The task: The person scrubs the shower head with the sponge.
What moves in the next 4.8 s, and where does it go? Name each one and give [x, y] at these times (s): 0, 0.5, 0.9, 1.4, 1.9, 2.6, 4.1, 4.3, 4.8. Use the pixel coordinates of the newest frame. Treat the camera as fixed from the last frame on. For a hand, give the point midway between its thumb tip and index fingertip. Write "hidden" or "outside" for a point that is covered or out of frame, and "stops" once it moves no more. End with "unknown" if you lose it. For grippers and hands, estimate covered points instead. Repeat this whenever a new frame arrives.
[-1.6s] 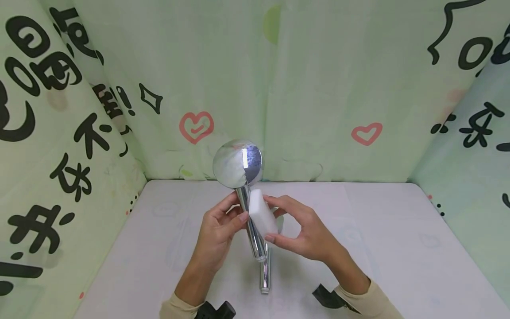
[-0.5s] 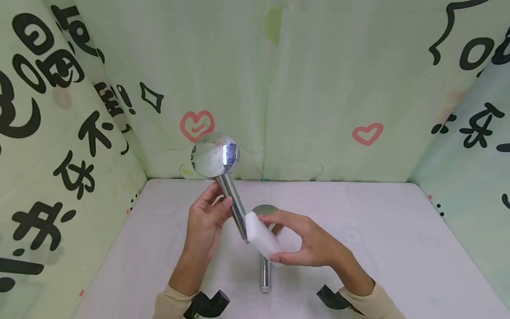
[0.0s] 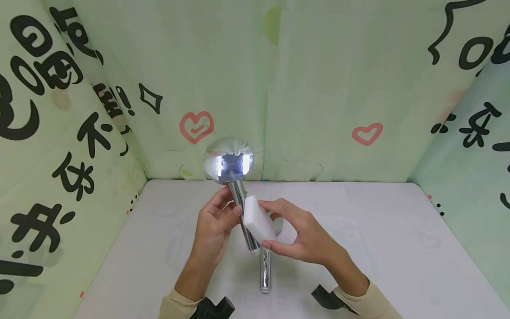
chrome shower head: [235, 182] [243, 185] [246, 186] [248, 186] [243, 184] [237, 182] [247, 188] [245, 187] [241, 186]
white sponge: [259, 221] [261, 209] [264, 207] [263, 215] [260, 231] [262, 248] [262, 222] [262, 230] [262, 234]
right hand: [269, 222] [270, 210] [272, 208] [272, 215] [270, 230] [270, 243] [272, 222] [271, 229] [272, 233]

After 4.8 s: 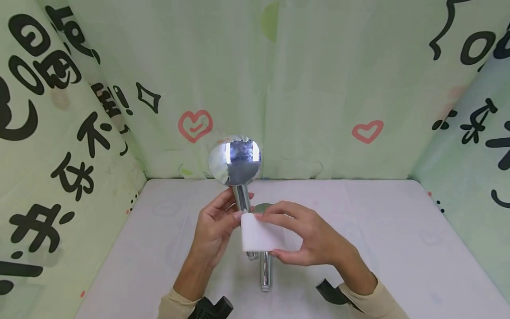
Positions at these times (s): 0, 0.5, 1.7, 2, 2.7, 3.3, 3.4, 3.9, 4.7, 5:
chrome shower head: [240, 185] [237, 183] [234, 187] [238, 186] [234, 187] [224, 190] [224, 191] [224, 208] [221, 231] [222, 233]
white sponge: [261, 233] [263, 215] [270, 225] [273, 229] [277, 246] [282, 259] [285, 260] [295, 238] [312, 226] [314, 225]
left hand: [249, 198] [249, 197] [249, 195] [252, 197] [249, 198] [243, 198] [243, 200] [235, 215] [227, 233] [226, 235]
right hand: [271, 232] [272, 217] [273, 220] [275, 226] [280, 242] [287, 253] [290, 254] [302, 233] [319, 221] [321, 220]

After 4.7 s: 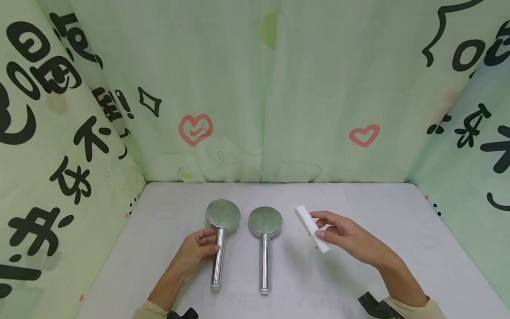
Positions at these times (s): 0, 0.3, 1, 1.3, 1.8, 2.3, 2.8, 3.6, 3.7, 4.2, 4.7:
chrome shower head: [265, 237] [265, 237] [265, 237] [265, 237] [265, 237] [265, 237] [265, 237] [260, 238] [259, 237] [255, 226] [255, 220]
white sponge: [312, 229] [314, 228] [312, 227] [314, 221] [298, 201] [291, 209] [310, 207] [321, 200] [323, 198] [318, 194] [306, 193]
left hand: [226, 237] [225, 239] [220, 236] [220, 227] [244, 231] [263, 237] [272, 245] [272, 246] [271, 245] [266, 236] [266, 230]
right hand: [318, 224] [320, 223] [319, 222] [320, 215] [307, 200] [301, 209] [318, 204] [329, 196] [330, 195] [326, 193] [314, 193]

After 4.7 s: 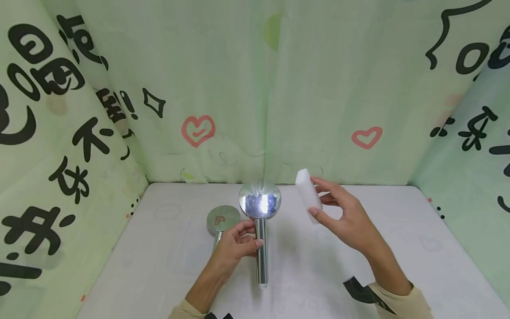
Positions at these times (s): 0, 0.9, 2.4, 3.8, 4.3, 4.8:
chrome shower head: [261, 221] [264, 215] [272, 224] [269, 215] [271, 216] [274, 221]
white sponge: [308, 195] [284, 199] [286, 177] [270, 197] [273, 186] [278, 178]
left hand: [268, 232] [272, 227] [277, 238] [277, 224] [278, 229] [280, 234]
right hand: [317, 195] [297, 201] [297, 181] [280, 199] [283, 188] [287, 181]

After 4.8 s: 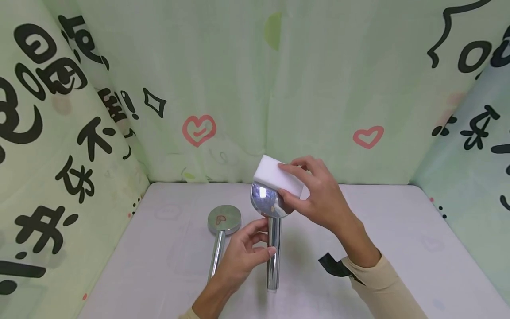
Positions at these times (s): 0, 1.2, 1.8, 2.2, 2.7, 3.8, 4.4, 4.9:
chrome shower head: [274, 220] [267, 218] [271, 215] [273, 219] [271, 215] [266, 210] [272, 215] [267, 211]
white sponge: [278, 177] [272, 200] [275, 185] [276, 180] [272, 195] [278, 185] [274, 181] [273, 193]
left hand: [281, 233] [275, 219] [278, 227] [281, 231] [278, 225] [273, 224] [279, 226] [273, 217]
right hand: [287, 181] [283, 202] [285, 188] [285, 184] [282, 198] [290, 188] [284, 184] [284, 196]

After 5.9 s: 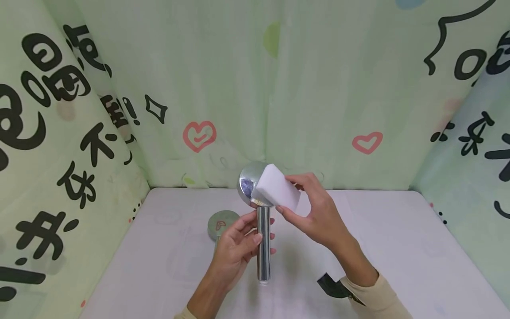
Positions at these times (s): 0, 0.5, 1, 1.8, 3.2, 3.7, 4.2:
white sponge: [277, 188] [289, 175] [288, 189] [291, 187] [294, 179] [287, 188] [292, 183]
right hand: [288, 194] [297, 182] [293, 193] [293, 190] [306, 177] [299, 186] [302, 181]

